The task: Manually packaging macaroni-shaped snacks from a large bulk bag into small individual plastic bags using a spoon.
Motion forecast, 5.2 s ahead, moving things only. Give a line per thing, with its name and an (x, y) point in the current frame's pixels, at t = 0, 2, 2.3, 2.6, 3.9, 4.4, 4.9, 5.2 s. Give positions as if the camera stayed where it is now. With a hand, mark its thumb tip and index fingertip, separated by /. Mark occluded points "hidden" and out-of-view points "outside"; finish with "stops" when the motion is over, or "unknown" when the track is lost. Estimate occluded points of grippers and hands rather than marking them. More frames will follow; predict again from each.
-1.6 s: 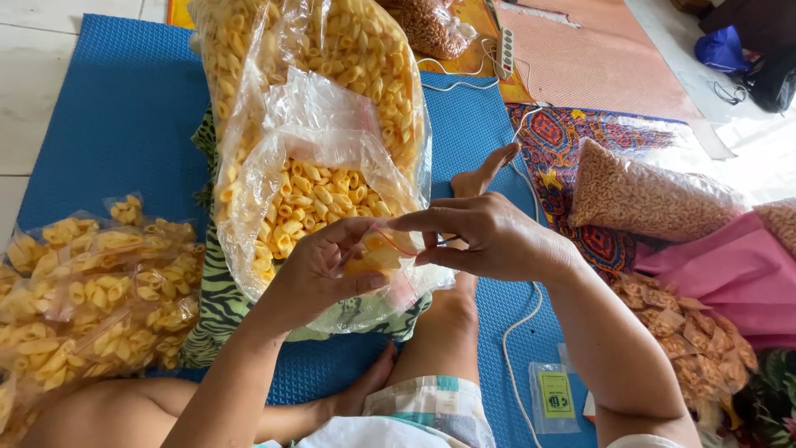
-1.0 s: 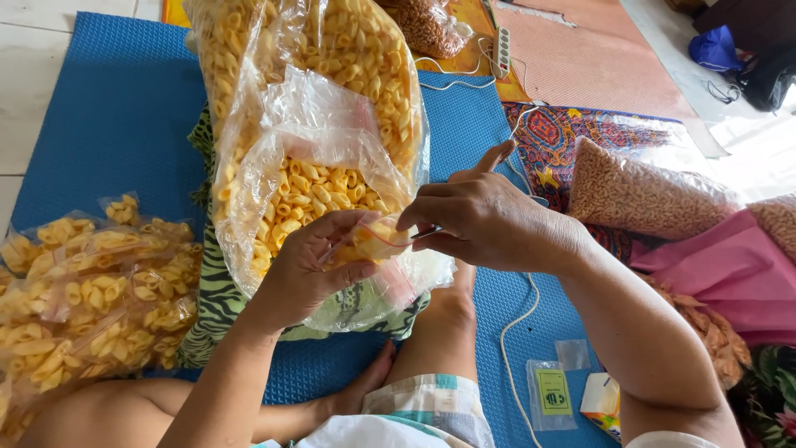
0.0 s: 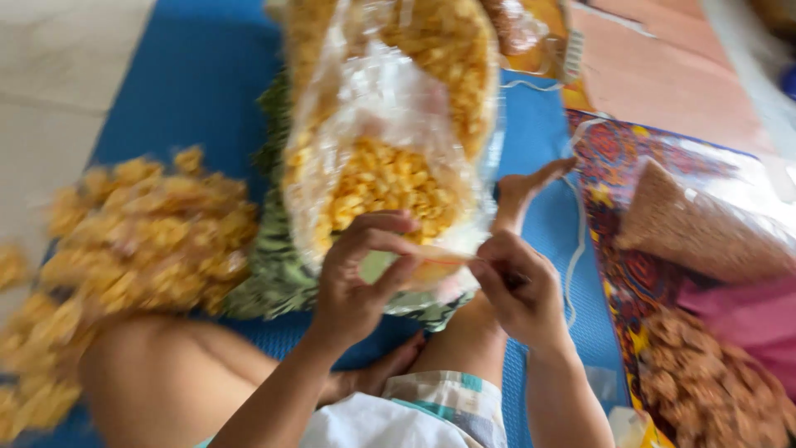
metal spoon: hidden (531, 143) hidden hidden hidden hidden hidden (512, 340)
small clear zip bag: hidden hidden hidden (423, 129) (418, 121) (479, 239) (466, 272) (450, 281)
right hand: (466, 263)/(467, 263) (439, 124)/(436, 115) (437, 142)/(439, 128) (440, 135)/(445, 128) (459, 129)/(455, 121) (499, 244)/(510, 220) (489, 296)/(502, 273) (472, 301)/(465, 286)

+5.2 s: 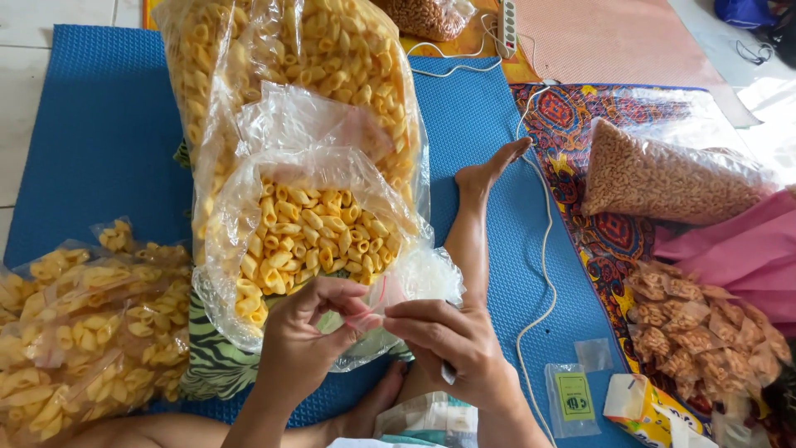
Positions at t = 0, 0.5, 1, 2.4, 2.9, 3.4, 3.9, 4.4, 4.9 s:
metal spoon: (448, 371) (439, 372) (435, 346) (346, 310) (398, 300) (370, 322) (335, 322) (387, 305) (347, 349)
small clear zip bag: (377, 317) (372, 344) (342, 394) (244, 359) (281, 347) (264, 352) (227, 359) (266, 347) (282, 351)
left hand: (376, 331)/(366, 297) (352, 354)/(360, 333) (381, 440)/(372, 337) (278, 357)/(249, 319) (311, 350)/(290, 307) (299, 357)/(271, 315) (270, 359)/(237, 320) (301, 354)/(273, 307) (322, 361)/(288, 305)
right hand: (404, 334)/(388, 324) (404, 361)/(392, 353) (375, 430)/(370, 410) (383, 294)/(366, 300) (451, 276)/(430, 289) (389, 338)/(385, 332) (348, 310)/(343, 317) (423, 290)/(411, 297) (369, 389)/(370, 368)

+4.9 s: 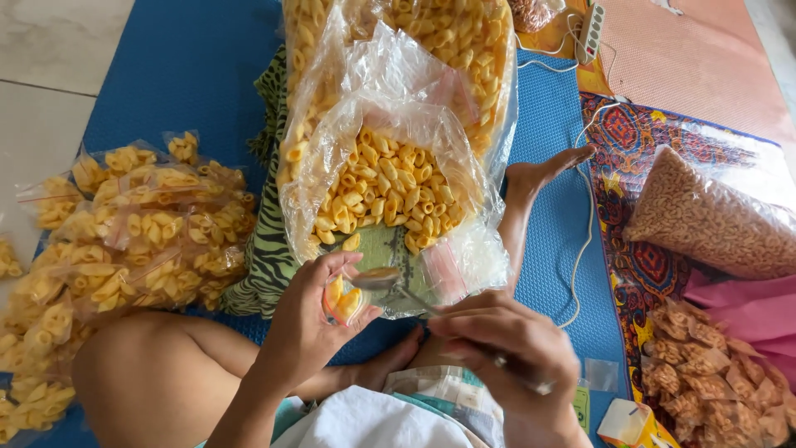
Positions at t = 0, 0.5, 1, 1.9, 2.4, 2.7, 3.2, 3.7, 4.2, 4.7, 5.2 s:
metal spoon: (429, 309) (459, 335) (418, 343) (404, 262) (385, 264) (444, 260) (411, 322) (417, 253) (427, 260) (406, 267) (437, 268)
small clear zip bag: (342, 300) (349, 315) (355, 324) (284, 310) (299, 312) (324, 306) (342, 307) (306, 305) (306, 305) (309, 307) (322, 299)
left hand: (375, 318)/(356, 258) (384, 346)/(376, 280) (382, 348)/(382, 287) (316, 322)/(294, 272) (332, 332)/(325, 281) (358, 322)/(342, 276) (374, 328)/(356, 284) (342, 323)/(325, 278) (341, 321)/(326, 280) (344, 323)/(329, 282) (352, 313)/(337, 269)
right hand: (442, 351)/(452, 331) (485, 360)/(506, 336) (443, 367)/(455, 352) (423, 267)/(425, 255) (418, 260)/(413, 250) (487, 258)/(486, 246) (432, 370)/(426, 359) (449, 275)/(439, 260) (454, 285)/(445, 268) (432, 273)/(427, 265) (484, 278)/(477, 268)

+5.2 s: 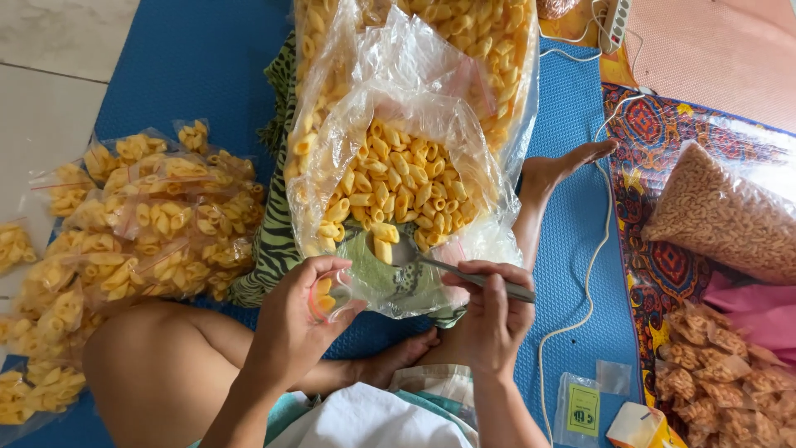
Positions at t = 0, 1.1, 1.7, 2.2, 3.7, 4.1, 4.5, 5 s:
metal spoon: (448, 268) (414, 363) (381, 258) (457, 241) (468, 249) (473, 250) (460, 264) (446, 260)
small clear zip bag: (328, 296) (356, 326) (304, 308) (347, 286) (366, 228) (392, 236) (391, 229) (343, 211)
left hand: (359, 311)/(345, 265) (384, 354)/(380, 309) (340, 327)/(328, 276) (386, 312)/(375, 255) (409, 250)/(395, 200) (418, 264)/(415, 212) (415, 257)/(416, 210) (384, 227)/(367, 179)
right hand: (496, 280)/(490, 269) (460, 409)/(462, 395) (410, 259)/(407, 249) (498, 245)/(491, 235) (524, 247)/(510, 239) (527, 254)/(506, 243) (516, 295)/(510, 270) (477, 262)/(474, 248)

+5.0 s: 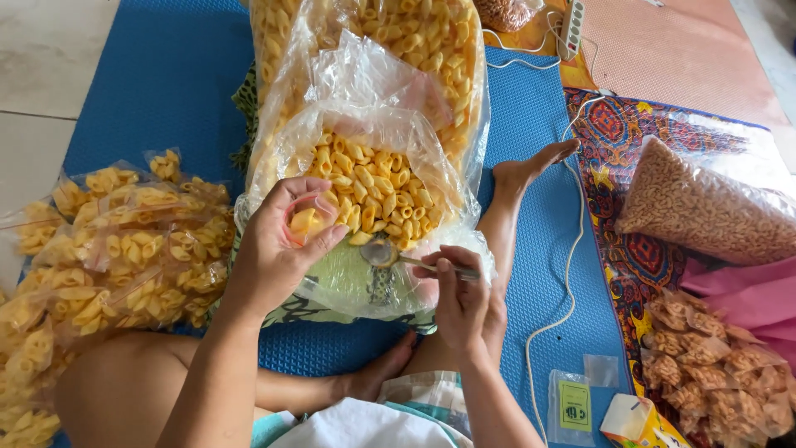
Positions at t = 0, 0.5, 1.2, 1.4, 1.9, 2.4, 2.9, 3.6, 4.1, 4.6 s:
metal spoon: (417, 263) (349, 260) (472, 222) (440, 228) (476, 246) (489, 258) (443, 271) (462, 232) (456, 228) (424, 284)
small clear zip bag: (310, 221) (306, 224) (352, 232) (367, 229) (368, 230) (366, 247) (384, 259) (389, 252) (387, 231) (376, 233)
left hand: (349, 234)/(331, 191) (344, 237)/(327, 190) (381, 254)/(372, 207) (386, 252)/(387, 211) (378, 254)/(396, 211) (377, 263)/(406, 215) (373, 275)/(423, 197) (393, 260)/(419, 180) (396, 244)/(392, 212) (373, 223)/(376, 209)
right hand: (446, 262)/(442, 249) (376, 249)/(362, 246) (539, 225)/(525, 214) (484, 238)/(478, 223) (510, 280)/(516, 259) (546, 280)/(535, 259) (405, 282)/(406, 264) (411, 248)/(410, 229) (403, 245)/(407, 203) (388, 239)/(399, 234)

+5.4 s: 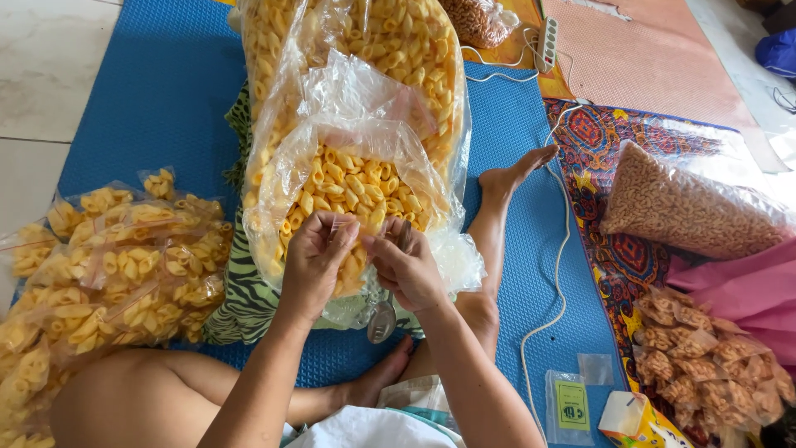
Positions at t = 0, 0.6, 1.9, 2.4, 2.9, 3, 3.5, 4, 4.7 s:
metal spoon: (386, 302) (404, 307) (451, 316) (484, 326) hidden hidden hidden hidden hidden
small clear zip bag: (356, 253) (359, 257) (337, 301) (88, 262) hidden hidden hidden hidden hidden
empty clear zip bag: hidden hidden hidden hidden hidden hidden (388, 122) (394, 119) (499, 213)
left hand: (356, 227)/(356, 227) (353, 237)/(356, 228) (316, 301)/(307, 296) (78, 272)/(65, 279) (153, 271)/(127, 257) (180, 263)/(159, 251) (220, 308)/(207, 294) (324, 207)/(327, 193) (393, 131)/(389, 120)
right hand: (369, 238)/(376, 242) (392, 240)/(389, 235) (449, 285)/(434, 270) (474, 294)/(469, 283) (474, 277)/(476, 257) (472, 235)/(472, 222) (420, 142)/(432, 127) (432, 125)/(431, 122) (546, 229)/(539, 222)

